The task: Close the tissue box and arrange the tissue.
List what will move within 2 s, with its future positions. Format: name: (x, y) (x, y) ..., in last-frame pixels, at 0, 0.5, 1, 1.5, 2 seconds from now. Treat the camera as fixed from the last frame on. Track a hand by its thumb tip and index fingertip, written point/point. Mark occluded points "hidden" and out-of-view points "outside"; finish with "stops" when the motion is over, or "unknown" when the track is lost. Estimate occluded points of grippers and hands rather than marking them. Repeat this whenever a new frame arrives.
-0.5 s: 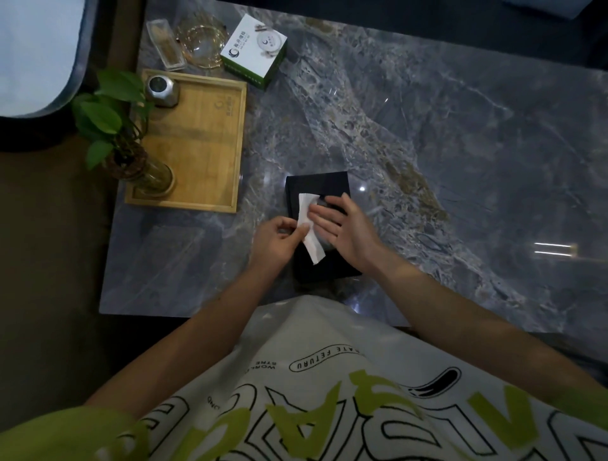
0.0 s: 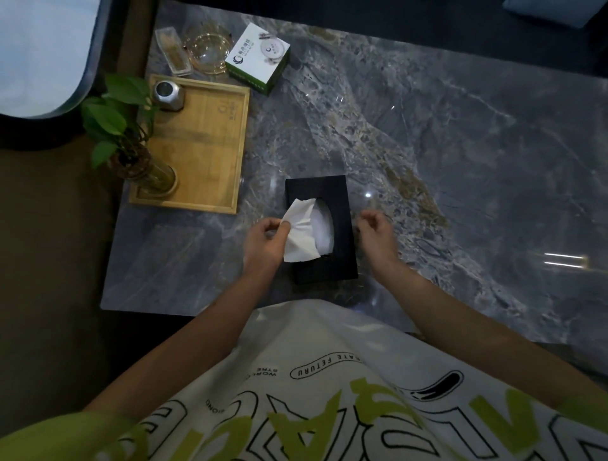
black tissue box: (321, 229) (322, 230) (281, 245) (165, 269) (126, 270)
white tissue: (300, 231) (300, 228) (255, 247) (138, 265) (98, 266)
left hand: (287, 221)/(289, 228) (286, 211)/(294, 220) (219, 238)/(246, 241) (88, 258)/(129, 266) (52, 262)/(81, 265)
right hand: (356, 219)/(356, 216) (347, 214)/(337, 218) (305, 225)/(293, 232) (191, 248)/(193, 254) (147, 252)/(156, 256)

